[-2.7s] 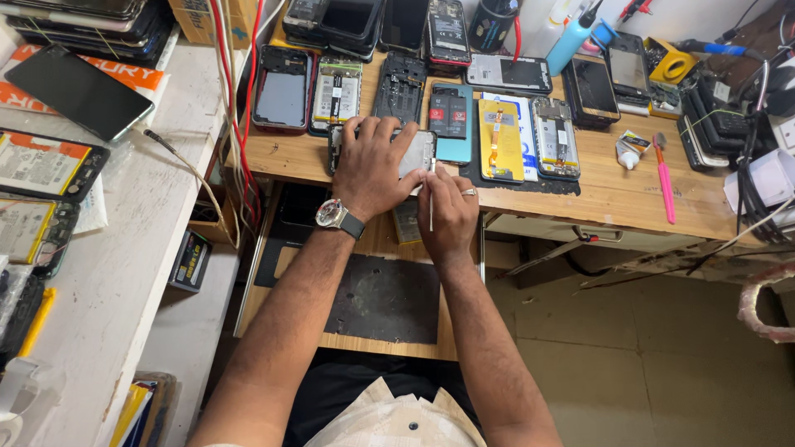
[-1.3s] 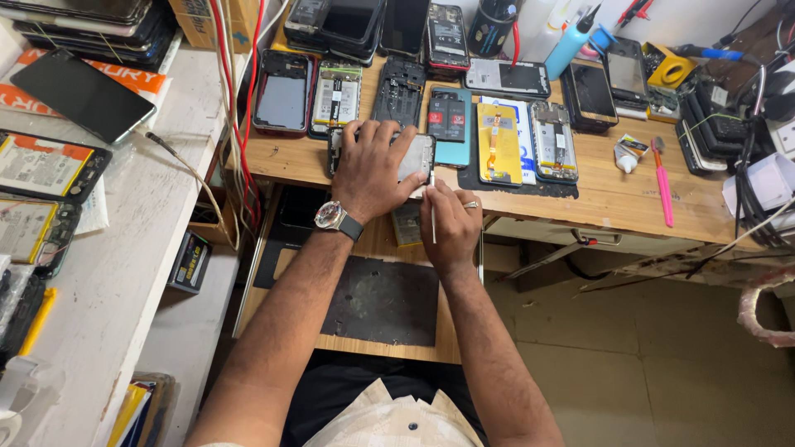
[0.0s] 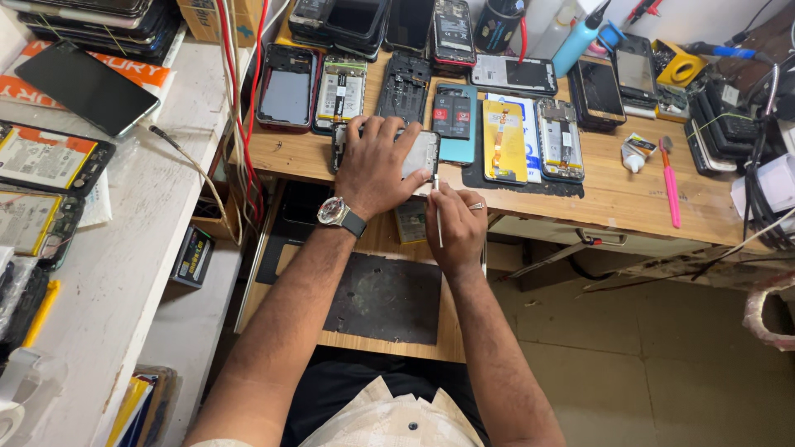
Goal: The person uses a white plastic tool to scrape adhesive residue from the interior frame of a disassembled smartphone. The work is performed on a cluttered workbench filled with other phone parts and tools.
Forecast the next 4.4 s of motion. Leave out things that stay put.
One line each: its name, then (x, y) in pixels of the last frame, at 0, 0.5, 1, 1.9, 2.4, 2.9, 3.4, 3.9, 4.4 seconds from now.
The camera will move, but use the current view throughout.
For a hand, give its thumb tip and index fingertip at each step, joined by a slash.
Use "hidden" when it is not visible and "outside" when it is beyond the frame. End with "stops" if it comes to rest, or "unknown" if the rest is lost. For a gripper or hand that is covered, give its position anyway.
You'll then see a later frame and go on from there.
thin white scraping tool: (439, 211) (438, 210) (440, 206) (440, 202) (440, 196) stops

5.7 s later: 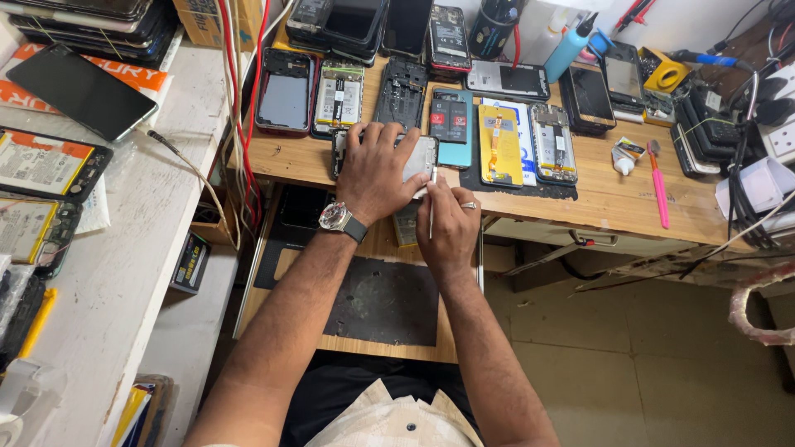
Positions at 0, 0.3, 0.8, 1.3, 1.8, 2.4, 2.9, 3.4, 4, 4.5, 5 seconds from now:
thin white scraping tool: (432, 204) (433, 204) (434, 196) (434, 189) (433, 198) (436, 193) (435, 189) (435, 202) (435, 187) (434, 195) (436, 203)

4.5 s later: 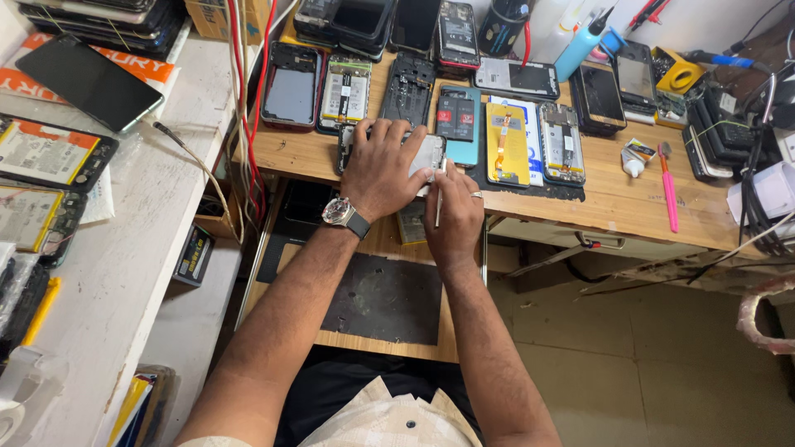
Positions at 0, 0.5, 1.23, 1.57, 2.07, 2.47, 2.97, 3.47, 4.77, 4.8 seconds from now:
right hand: (434, 179)/(437, 168) (436, 193)/(439, 181) (437, 194)/(438, 183) (433, 196)/(438, 183) (438, 196)/(438, 186) (437, 197)/(438, 186) (437, 198)/(438, 187) (435, 189)/(436, 176) (437, 179)/(439, 167) (437, 179)/(439, 167)

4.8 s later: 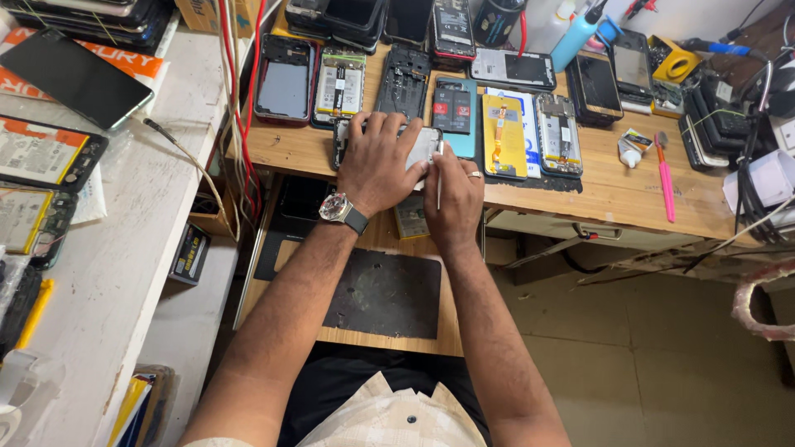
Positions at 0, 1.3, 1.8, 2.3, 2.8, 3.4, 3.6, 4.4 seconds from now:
thin white scraping tool: (440, 178) (440, 177) (442, 179) (440, 185) (435, 171) (438, 171) (438, 170) (439, 153)

